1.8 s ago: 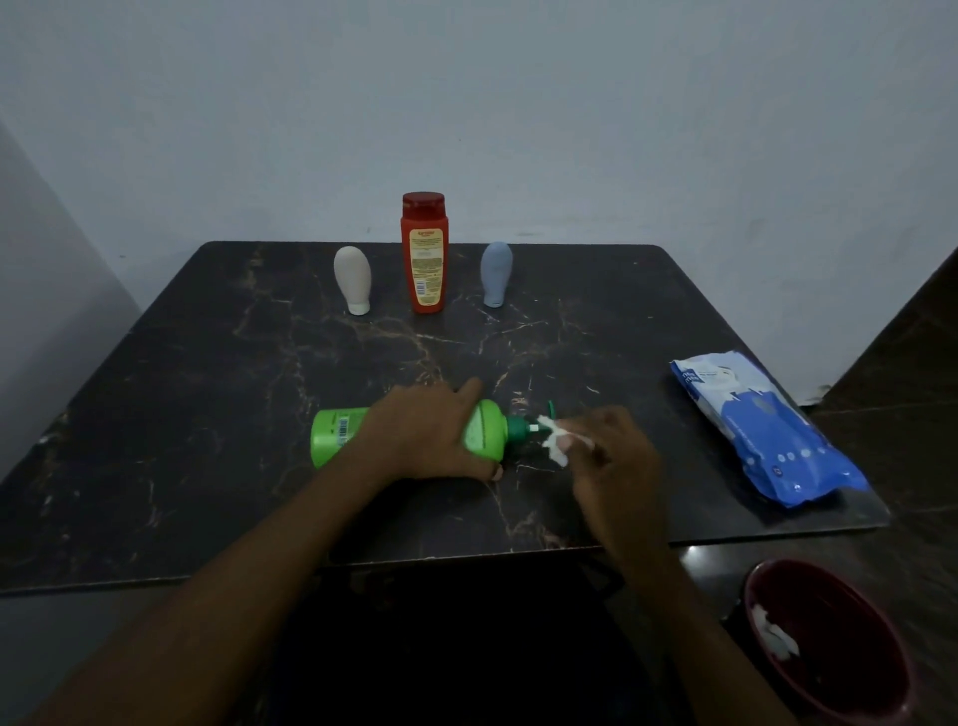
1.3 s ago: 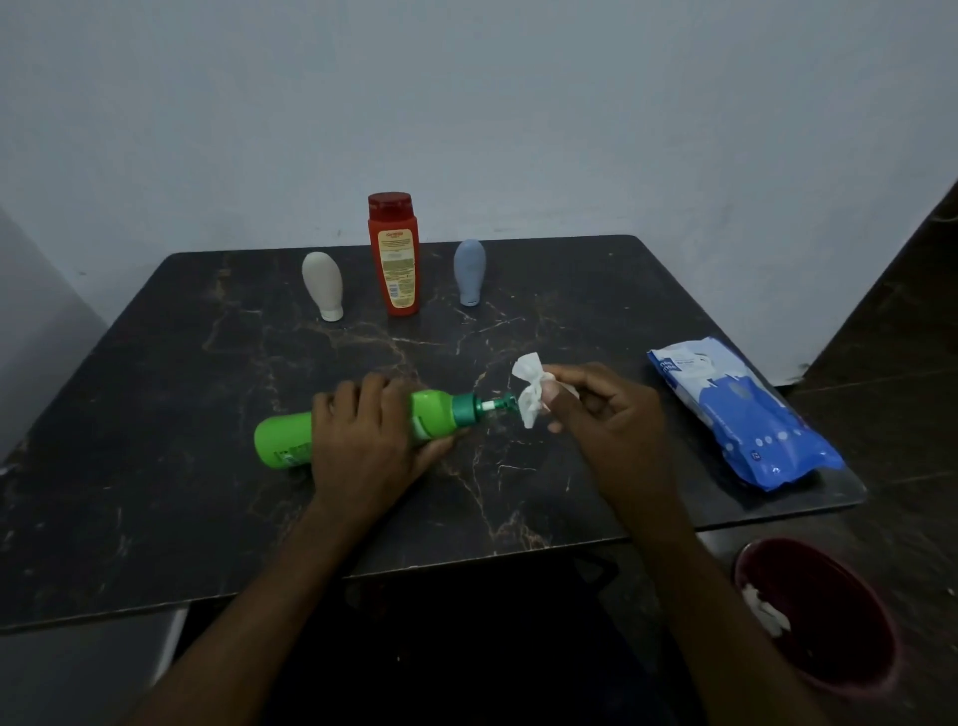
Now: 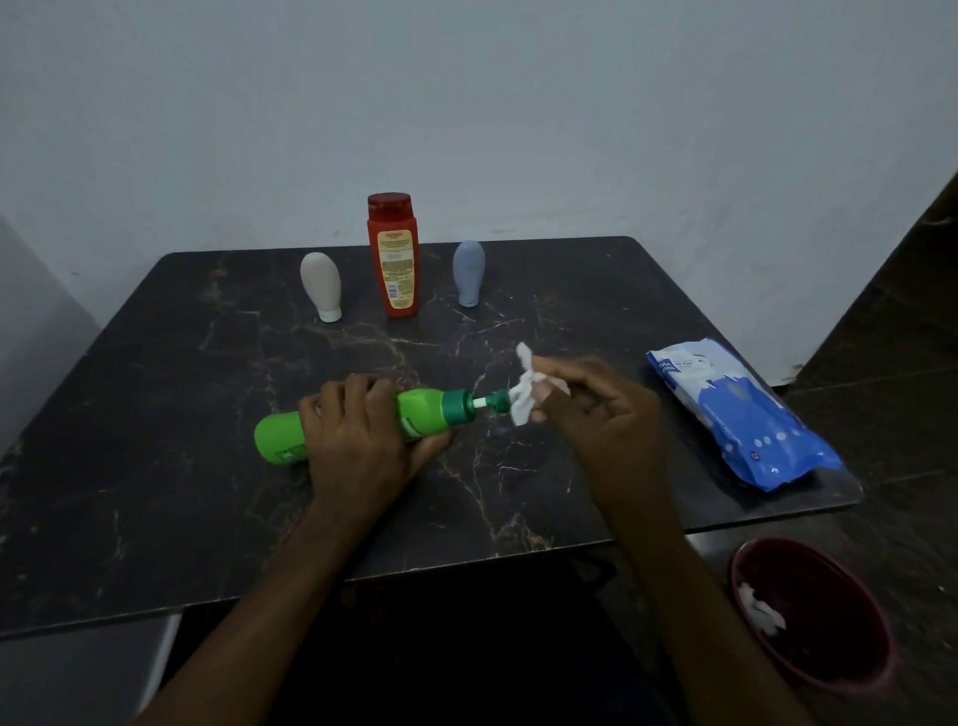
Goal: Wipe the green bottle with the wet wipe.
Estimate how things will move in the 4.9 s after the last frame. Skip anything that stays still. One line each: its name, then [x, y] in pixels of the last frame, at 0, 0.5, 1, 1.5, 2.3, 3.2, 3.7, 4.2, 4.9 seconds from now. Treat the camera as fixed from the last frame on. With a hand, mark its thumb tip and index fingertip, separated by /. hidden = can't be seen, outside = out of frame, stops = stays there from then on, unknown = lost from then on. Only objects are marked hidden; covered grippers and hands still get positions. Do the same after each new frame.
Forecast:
green pump bottle: [371, 422] [367, 422] [356, 350] [397, 381] [395, 388] [403, 392] stops
crumpled white wet wipe: [528, 385] [497, 401] [517, 404] [499, 412] [440, 405] [483, 420] [467, 446] [463, 459] [467, 410]
left hand: [446, 412]/[383, 394] [443, 413]/[381, 394] [405, 308]/[332, 303] [361, 320]/[380, 344] [361, 359]/[377, 357] [371, 365]/[384, 363] [370, 364]/[383, 364] stops
right hand: [542, 387]/[539, 361] [519, 400]/[504, 378] [526, 399]/[520, 376] [508, 410]/[502, 389] [456, 402]/[445, 378] [491, 399]/[488, 393] [472, 432]/[470, 434] [471, 440]/[467, 444] [485, 394]/[473, 377]

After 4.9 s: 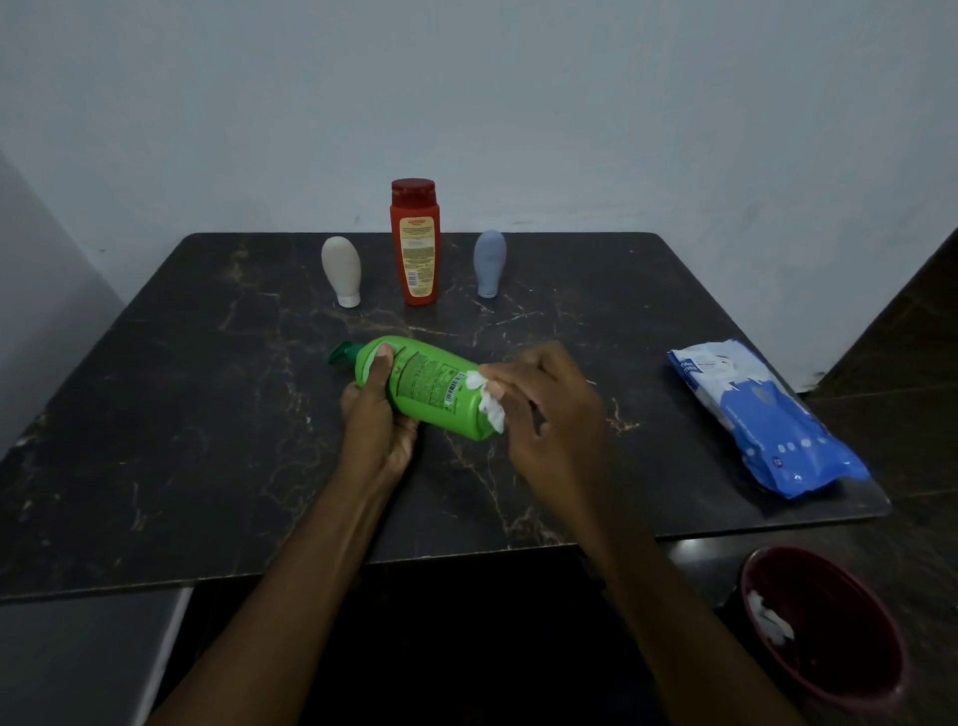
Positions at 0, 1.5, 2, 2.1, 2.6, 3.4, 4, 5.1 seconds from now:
green pump bottle: [424, 385] [428, 387] [445, 395] [456, 385] [542, 317] [556, 249] [557, 232] [551, 225]
crumpled white wet wipe: [486, 400] [502, 438] [532, 415] [508, 409] [577, 293] [602, 263] [599, 230] [611, 205]
left hand: [395, 353]/[406, 357] [389, 351]/[388, 362] [439, 350]/[393, 346] [462, 343]/[410, 335] [565, 331]/[545, 252] [575, 228]/[567, 187] [575, 207]/[563, 170] [563, 197]/[552, 163]
right hand: [505, 384]/[493, 367] [510, 423]/[509, 418] [538, 401]/[534, 401] [515, 392]/[505, 393] [583, 289]/[568, 304] [584, 266]/[587, 247] [581, 233]/[587, 227] [610, 210]/[612, 196]

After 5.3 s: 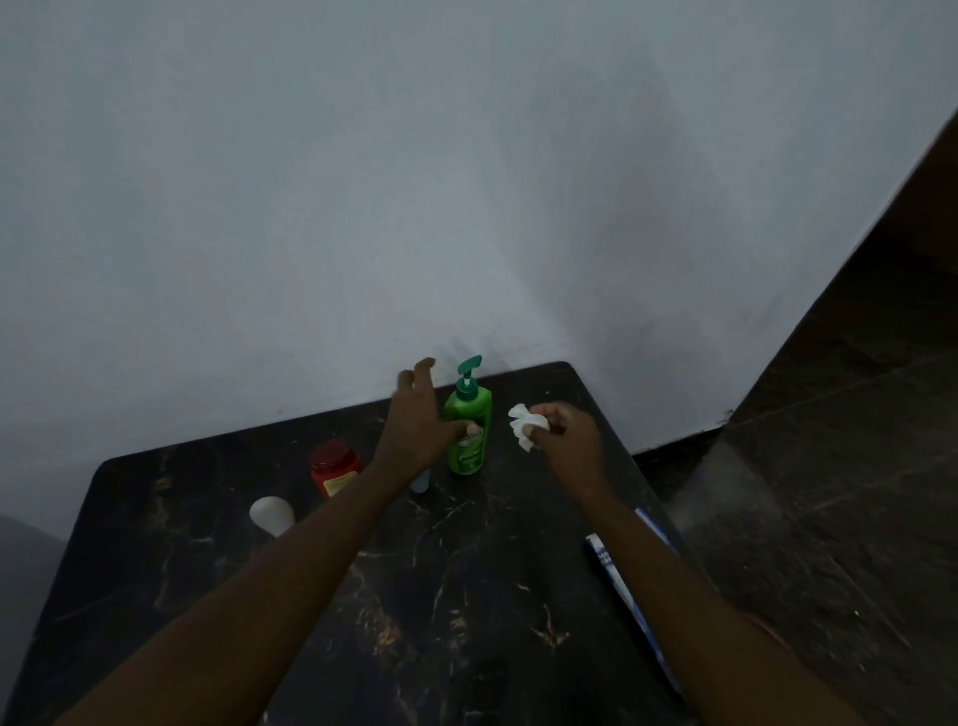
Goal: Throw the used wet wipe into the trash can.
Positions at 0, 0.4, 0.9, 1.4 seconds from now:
crumpled white wet wipe: [525, 425] [608, 418] [803, 490] [819, 607]
left hand: [474, 429]/[435, 365] [600, 428]/[582, 377] [789, 480]/[790, 470] [810, 596]/[814, 592]
right hand: [527, 432]/[531, 417] [620, 425]/[621, 405] [825, 499]/[828, 488] [833, 616]/[835, 611]

